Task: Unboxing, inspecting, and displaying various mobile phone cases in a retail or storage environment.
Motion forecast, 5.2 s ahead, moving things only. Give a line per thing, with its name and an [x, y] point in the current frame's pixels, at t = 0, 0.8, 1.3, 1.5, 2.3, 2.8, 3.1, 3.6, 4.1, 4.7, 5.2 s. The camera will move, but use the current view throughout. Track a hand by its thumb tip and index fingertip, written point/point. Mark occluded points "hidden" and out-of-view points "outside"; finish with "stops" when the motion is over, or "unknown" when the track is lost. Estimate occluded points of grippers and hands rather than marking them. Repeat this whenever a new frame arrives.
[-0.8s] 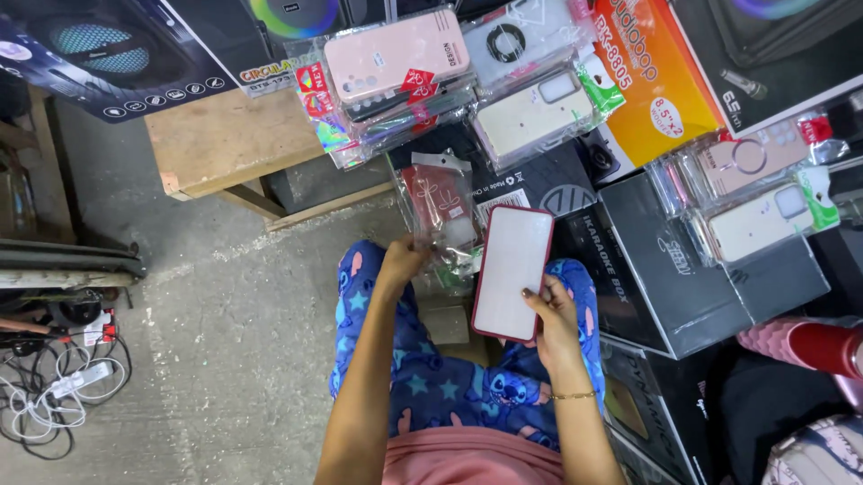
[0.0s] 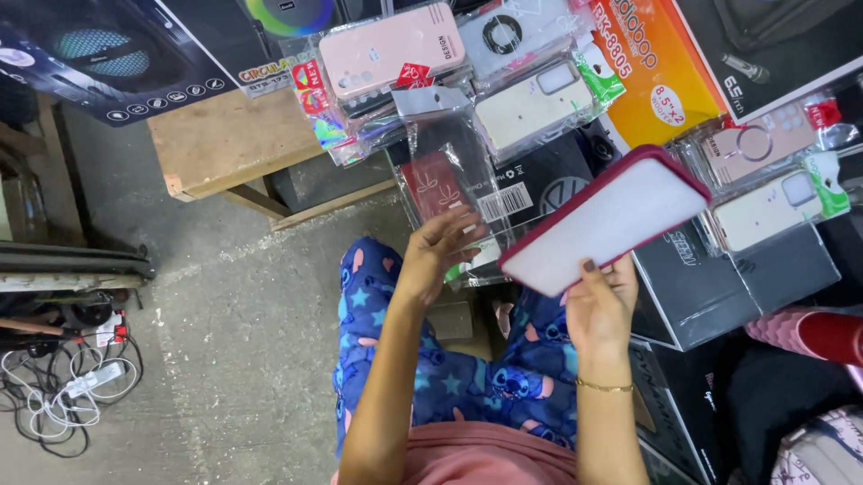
maroon phone case with white insert: [605, 221] [509, 278] [485, 294] [482, 299] [487, 276] [466, 256] [485, 211] [460, 245] [455, 198] stops
clear plastic sleeve with white header: [449, 170] [383, 152] [389, 150] [399, 151] [457, 172] [422, 170] [481, 198] [457, 239] [454, 193] stops
left hand: [458, 233]/[466, 210] [429, 218]/[431, 188] [435, 221]/[434, 185] [447, 229]/[444, 190] [469, 259]/[466, 222] [446, 233]/[438, 206] [483, 255]/[482, 229] [466, 281]/[463, 253] [426, 244]/[413, 223] [437, 260]/[436, 252] [436, 252]/[435, 246]
right hand: [583, 261]/[599, 225] [526, 302]/[539, 267] [507, 313]/[514, 275] [509, 310]/[515, 275] [511, 299]/[531, 264] [508, 325]/[516, 293] [515, 291]/[563, 259] [500, 293]/[494, 267] [495, 265]/[505, 240] [486, 255]/[489, 251] [491, 243]/[489, 239]

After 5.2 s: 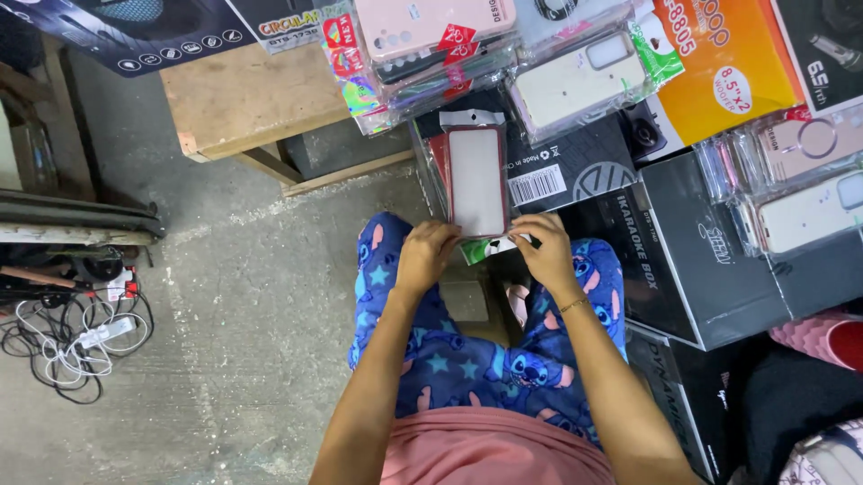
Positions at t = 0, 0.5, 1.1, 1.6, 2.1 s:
left hand: [457, 240]/[456, 234] [452, 224]/[448, 223] [456, 209]/[445, 215] [458, 210]/[447, 220] [481, 225]/[469, 212]
right hand: [516, 234]/[513, 229] [507, 222]/[507, 217] [509, 208]/[509, 209] [507, 201]/[515, 209] [522, 212]/[519, 207]

